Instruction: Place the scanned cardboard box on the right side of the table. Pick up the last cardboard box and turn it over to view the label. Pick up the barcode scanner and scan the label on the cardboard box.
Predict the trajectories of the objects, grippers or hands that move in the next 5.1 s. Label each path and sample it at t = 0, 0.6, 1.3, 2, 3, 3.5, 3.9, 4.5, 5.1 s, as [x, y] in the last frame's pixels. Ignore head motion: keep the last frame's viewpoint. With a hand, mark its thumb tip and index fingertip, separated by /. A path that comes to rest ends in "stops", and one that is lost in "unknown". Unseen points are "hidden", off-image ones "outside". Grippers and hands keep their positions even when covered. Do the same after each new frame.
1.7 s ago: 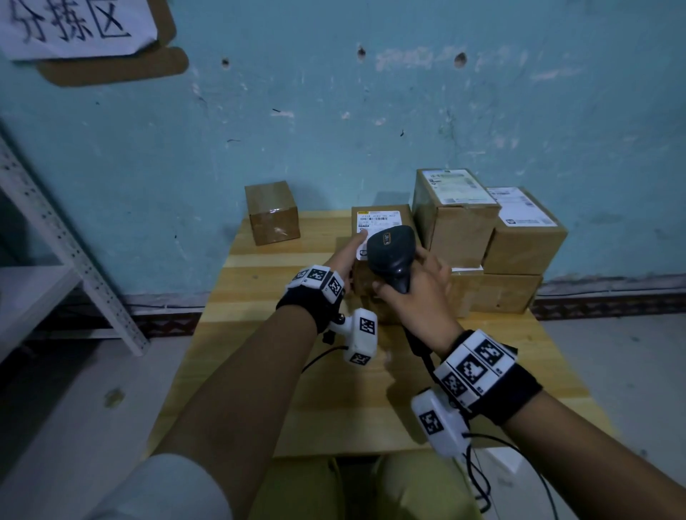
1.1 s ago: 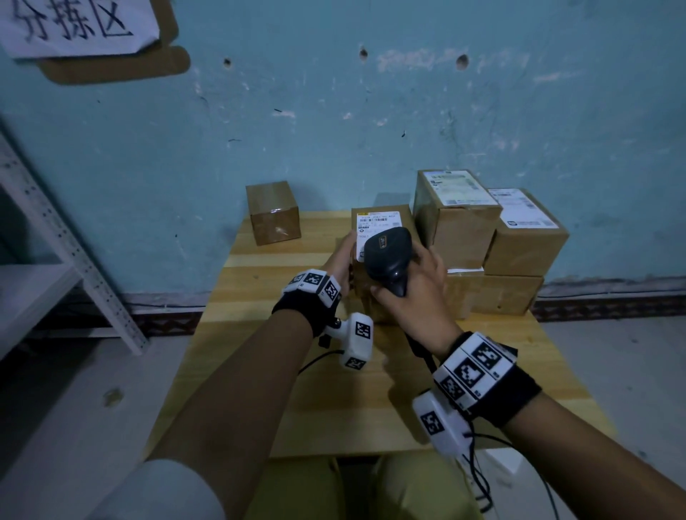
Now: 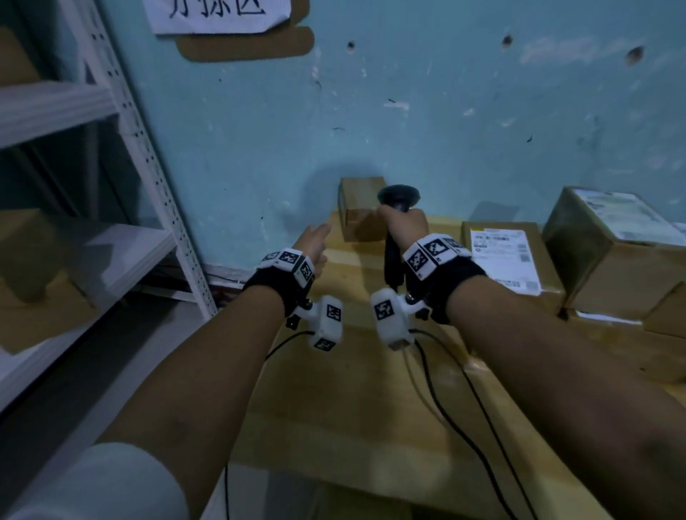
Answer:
black barcode scanner: [397, 223] [389, 214] [402, 247] [415, 269] [439, 297] [440, 306] [432, 296] [421, 305] [419, 313]
small cardboard box with white label: [361, 208] [362, 208] [359, 248] [351, 224] [374, 270] [375, 277] [375, 274] [367, 264] [371, 266]
left hand: [328, 223]/[320, 228] [341, 203]/[347, 214] [358, 228]/[344, 251] [320, 252]/[338, 253] [366, 298]/[340, 265] [369, 314]/[346, 274] [373, 310]/[347, 270] [377, 308]/[347, 265] [381, 307]/[346, 263]
right hand: [375, 211]/[381, 222] [374, 213]/[378, 217] [380, 246]/[382, 248] [389, 265]/[390, 257] [408, 297]/[419, 281] [410, 303]/[415, 290] [403, 293]/[406, 278] [393, 306]/[401, 314] [388, 312]/[394, 327]

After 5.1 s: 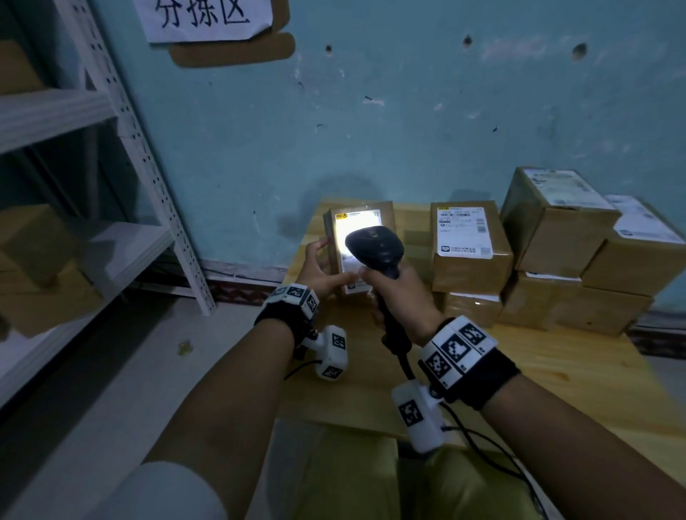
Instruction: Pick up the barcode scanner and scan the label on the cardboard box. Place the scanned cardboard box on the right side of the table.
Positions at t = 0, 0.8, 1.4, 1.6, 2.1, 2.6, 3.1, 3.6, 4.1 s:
black barcode scanner: [384, 270] [383, 272] [385, 272] [397, 268] [396, 271] [402, 278] [419, 299] [411, 363] [412, 370]
small cardboard box with white label: [352, 244] [350, 245] [349, 243] [353, 241] [369, 259] [393, 259] [396, 263] [404, 271] [404, 271]
left hand: [358, 277]/[328, 242] [372, 277]/[330, 243] [360, 280]/[327, 244] [353, 265]/[328, 245] [372, 255]/[362, 276] [371, 266]/[377, 275] [387, 259]/[374, 274] stops
right hand: [358, 272]/[363, 282] [358, 278]/[362, 288] [357, 275]/[365, 282] [368, 264]/[373, 261] [371, 272]/[380, 274] [376, 279]/[385, 277] [404, 327]/[412, 289] [414, 394]/[408, 354] [419, 416]/[410, 357]

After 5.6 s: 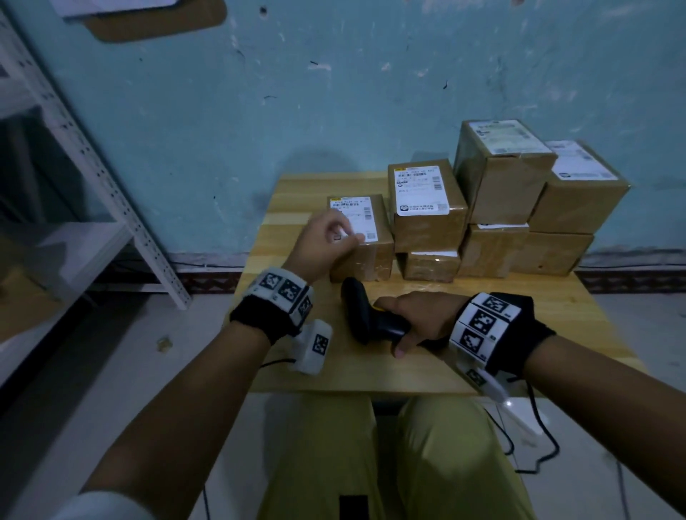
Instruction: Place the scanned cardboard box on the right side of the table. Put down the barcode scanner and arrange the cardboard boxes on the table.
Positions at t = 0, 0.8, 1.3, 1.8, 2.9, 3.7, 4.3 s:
black barcode scanner: [377, 321] [394, 328] [396, 322] [386, 317] [381, 318] [371, 317] [371, 317]
left hand: [364, 241]/[354, 236] [386, 337]/[397, 307] [381, 333]/[395, 305] [369, 326]/[381, 300] [368, 324]/[382, 291] [337, 234]/[342, 233] [343, 230]/[335, 235]
right hand: [394, 358]/[379, 314] [484, 354]/[492, 357] [511, 315]/[506, 324] [489, 310]/[478, 311] [455, 333]/[438, 293] [396, 291]/[390, 255] [378, 279]/[375, 251]

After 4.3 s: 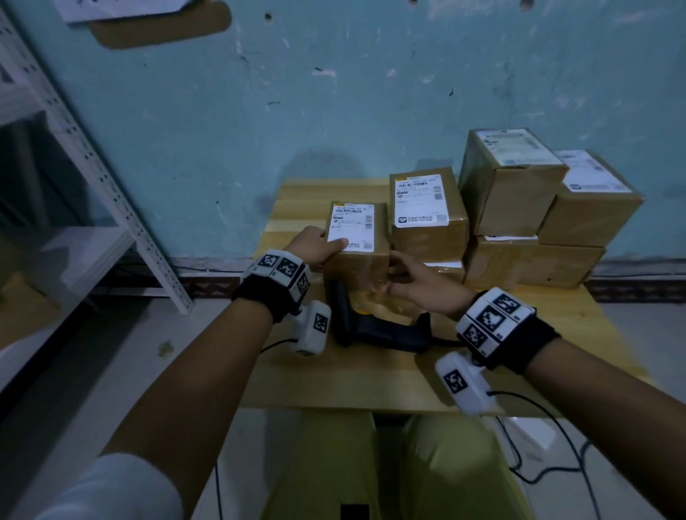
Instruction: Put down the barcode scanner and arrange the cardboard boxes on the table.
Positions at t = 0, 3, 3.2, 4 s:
small cardboard box with white label: [357, 244] [296, 163] [297, 172] [297, 172]
medium cardboard box with white label: [428, 213] [428, 213] [428, 213] [414, 217]
left hand: [346, 240]/[338, 244] [309, 191]/[305, 160] [321, 192]/[318, 179] [409, 209]/[398, 230]

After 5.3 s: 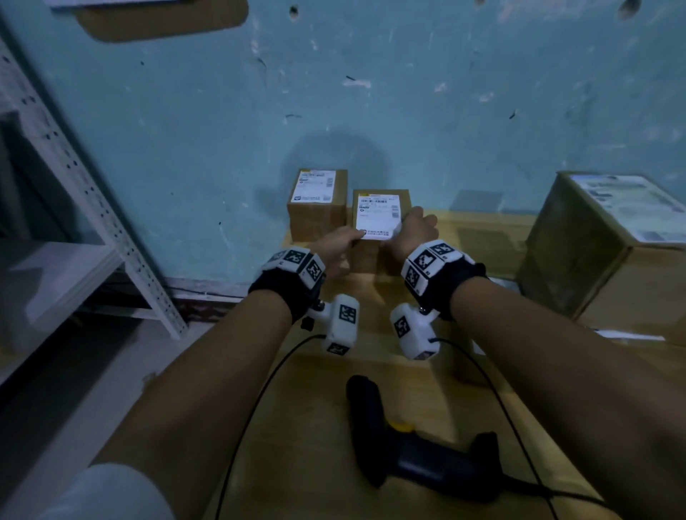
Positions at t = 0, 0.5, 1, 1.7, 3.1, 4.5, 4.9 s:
medium cardboard box with white label: [381, 228] [374, 209] [371, 204] stops
tall cardboard box with greenish label: [613, 249] [613, 249] [613, 249] [613, 249] [495, 205] [421, 207] [420, 205]
left hand: [361, 233]/[371, 229] [372, 229]/[366, 224] [368, 236]/[365, 232] [596, 137]/[542, 155] [494, 185]/[480, 197] [420, 194]/[412, 189] [439, 180]/[418, 171]
right hand: [385, 238]/[407, 221] [389, 220]/[391, 210] [380, 221]/[392, 204] [595, 117]/[614, 103] [532, 216]/[535, 193] [433, 206]/[437, 193] [446, 168]/[478, 161]

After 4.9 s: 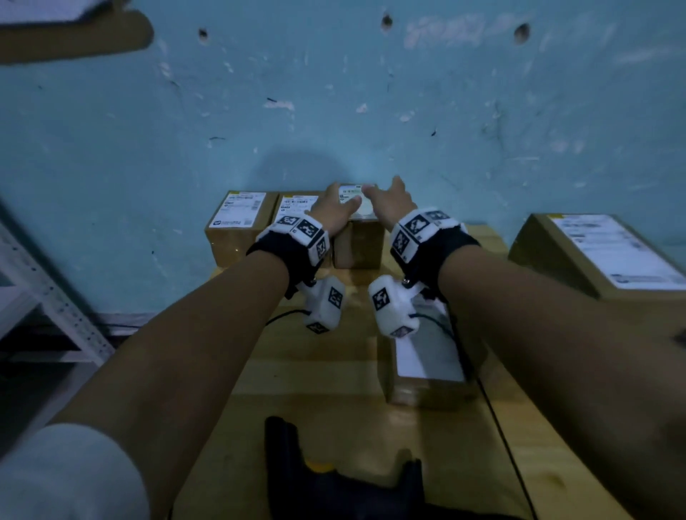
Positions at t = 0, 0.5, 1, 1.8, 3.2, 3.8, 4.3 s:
wide cardboard box with white label: [606, 268] [606, 268] [583, 272] [414, 165] [212, 188] stops
taped cardboard box with white label: [591, 378] [591, 378] [591, 378] [591, 378] [591, 378] [591, 378] [622, 406]
left hand: [360, 199]/[343, 190] [595, 219]/[540, 203] [635, 255]/[543, 243] [419, 114]/[376, 144] [211, 109]/[183, 111] [501, 223]/[445, 230] [516, 244]/[496, 267]
right hand: [364, 187]/[398, 179] [655, 179]/[658, 189] outside/[685, 296] [453, 145]/[446, 174] [293, 121]/[323, 131] [622, 229]/[597, 240] [577, 254]/[541, 265]

